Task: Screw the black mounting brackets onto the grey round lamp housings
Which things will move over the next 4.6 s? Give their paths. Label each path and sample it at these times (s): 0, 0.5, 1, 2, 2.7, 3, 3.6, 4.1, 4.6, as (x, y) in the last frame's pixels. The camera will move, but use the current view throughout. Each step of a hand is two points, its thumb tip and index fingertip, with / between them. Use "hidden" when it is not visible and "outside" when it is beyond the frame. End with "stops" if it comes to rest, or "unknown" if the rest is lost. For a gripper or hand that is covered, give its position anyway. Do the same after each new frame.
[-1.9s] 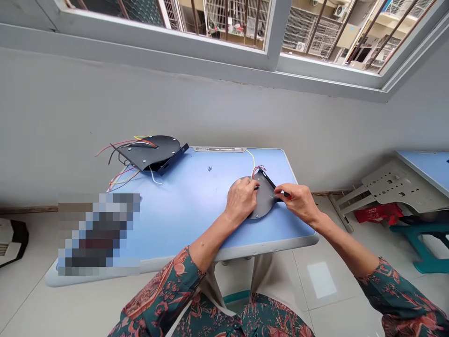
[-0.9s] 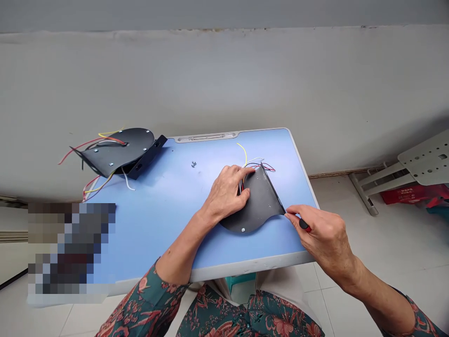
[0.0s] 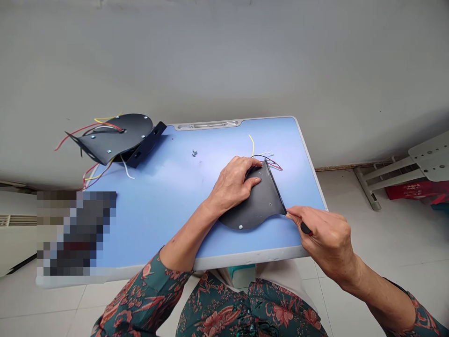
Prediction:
red-handled screwdriver: (305, 227) (305, 231) (296, 215) hidden hidden hidden (358, 240) (346, 232) (320, 256)
grey round lamp housing with wires: (253, 198) (254, 200) (252, 200) (250, 201) (241, 198) (244, 195) stops
left hand: (255, 178)/(261, 168) (260, 189)/(263, 173) (260, 189)/(263, 173) (259, 185)/(259, 163) (263, 199)/(269, 196) (261, 197)/(270, 197) (267, 200)/(271, 206) stops
right hand: (296, 213)/(289, 221) (294, 216)/(288, 221) (292, 205)/(281, 213) (289, 201)/(284, 210) (291, 202)/(283, 211) (286, 201)/(276, 207) (444, 208)/(385, 239) (399, 206)/(359, 232) (303, 245)/(307, 248)

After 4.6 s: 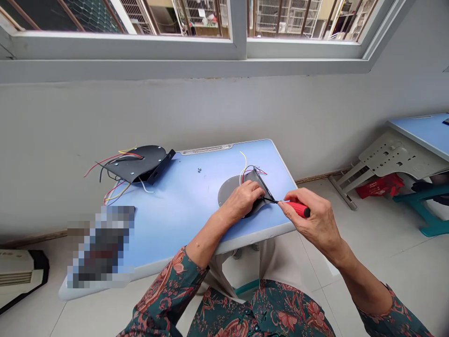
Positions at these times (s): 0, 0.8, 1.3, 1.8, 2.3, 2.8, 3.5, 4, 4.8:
red-handled screwdriver: (291, 206) (309, 218) (309, 206) (291, 187) (279, 176) (273, 171) (293, 188) (307, 205) (307, 211)
right hand: (281, 201)/(284, 205) (306, 215)/(299, 215) (306, 200)/(300, 207) (285, 183)/(286, 192) (276, 178)/(283, 185) (270, 175)/(278, 178) (288, 185)/(292, 196) (302, 199)/(300, 208) (306, 204)/(300, 211)

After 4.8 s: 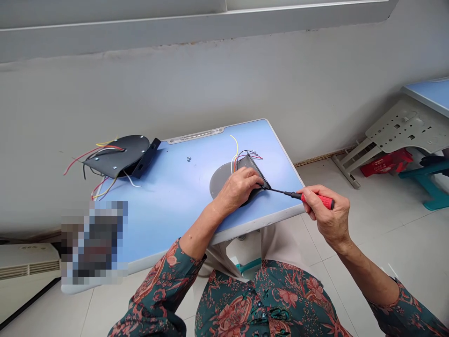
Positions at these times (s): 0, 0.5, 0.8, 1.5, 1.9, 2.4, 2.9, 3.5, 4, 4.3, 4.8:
red-handled screwdriver: (306, 198) (304, 198) (305, 199) (307, 200) (309, 201) (308, 201) (304, 191) (271, 160) (253, 152) (251, 153) (249, 158)
left hand: (258, 181)/(262, 185) (259, 181)/(262, 186) (258, 181)/(261, 186) (255, 179)/(259, 182) (256, 177)/(255, 179) (257, 178)/(256, 180) (256, 175)/(258, 180) (257, 181)/(259, 184) (251, 176)/(257, 180) (255, 177)/(255, 177) (258, 172)/(254, 181)
right hand: (304, 190)/(298, 198) (303, 191)/(297, 198) (304, 192)/(297, 198) (309, 193)/(299, 197) (311, 193)/(300, 196) (310, 194)/(300, 197) (301, 185)/(294, 195) (268, 161)/(279, 171) (245, 157)/(265, 153) (248, 160)/(257, 161) (247, 151)/(245, 153)

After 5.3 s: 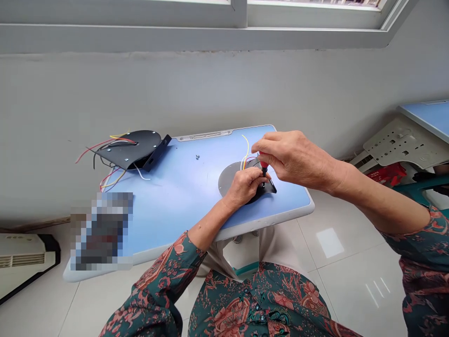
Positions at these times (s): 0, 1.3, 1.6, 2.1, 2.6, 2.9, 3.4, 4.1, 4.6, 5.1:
red-handled screwdriver: (265, 163) (268, 161) (267, 158) (270, 164) (272, 157) (271, 160) (298, 138) (294, 158) (270, 155) (273, 180)
small screw: hidden hidden hidden hidden hidden hidden (263, 186) (264, 186) (263, 183) (236, 203)
left hand: (265, 175)/(266, 183) (264, 179)/(266, 184) (262, 178)/(269, 183) (266, 180)/(261, 184) (265, 179)/(264, 186) (262, 179)/(264, 182) (231, 167)/(233, 164) (253, 159)/(257, 147) (268, 211)/(270, 210) (237, 248)/(236, 224)
right hand: (260, 153)/(258, 157) (259, 152)/(270, 157) (263, 147)/(267, 153) (261, 154)/(264, 158) (259, 152)/(268, 155) (275, 155)/(271, 155) (302, 123)/(301, 130) (286, 161)/(290, 164) (265, 157)/(262, 155) (263, 179)/(272, 185)

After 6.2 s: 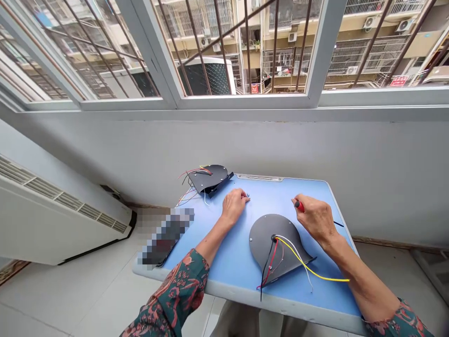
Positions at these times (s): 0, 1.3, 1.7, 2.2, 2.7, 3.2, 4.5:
red-handled screwdriver: (302, 206) hidden (311, 201) (297, 213) (302, 211) (314, 232) (306, 244)
left hand: (246, 199)/(245, 199) (267, 198)/(271, 199) (282, 210)/(287, 212) (286, 213)/(290, 208) (285, 216)/(294, 213) (287, 224)/(295, 227) (285, 245)/(299, 248)

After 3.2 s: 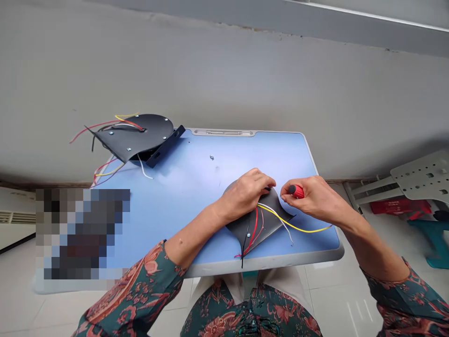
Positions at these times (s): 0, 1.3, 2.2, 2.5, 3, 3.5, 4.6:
red-handled screwdriver: (297, 192) (288, 204) (290, 202) (291, 203) (333, 217) (316, 251) (316, 248)
left hand: (267, 187)/(275, 188) (265, 208)/(280, 209) (263, 207)/(272, 209) (265, 208)/(270, 212) (268, 213)/(277, 213) (274, 218)/(280, 221) (276, 217)/(278, 220)
right hand: (286, 196)/(286, 204) (281, 213)/(280, 218) (282, 212)/(283, 215) (280, 213)/(280, 213) (293, 197)/(307, 216) (314, 241)/(308, 264) (316, 242)/(309, 262)

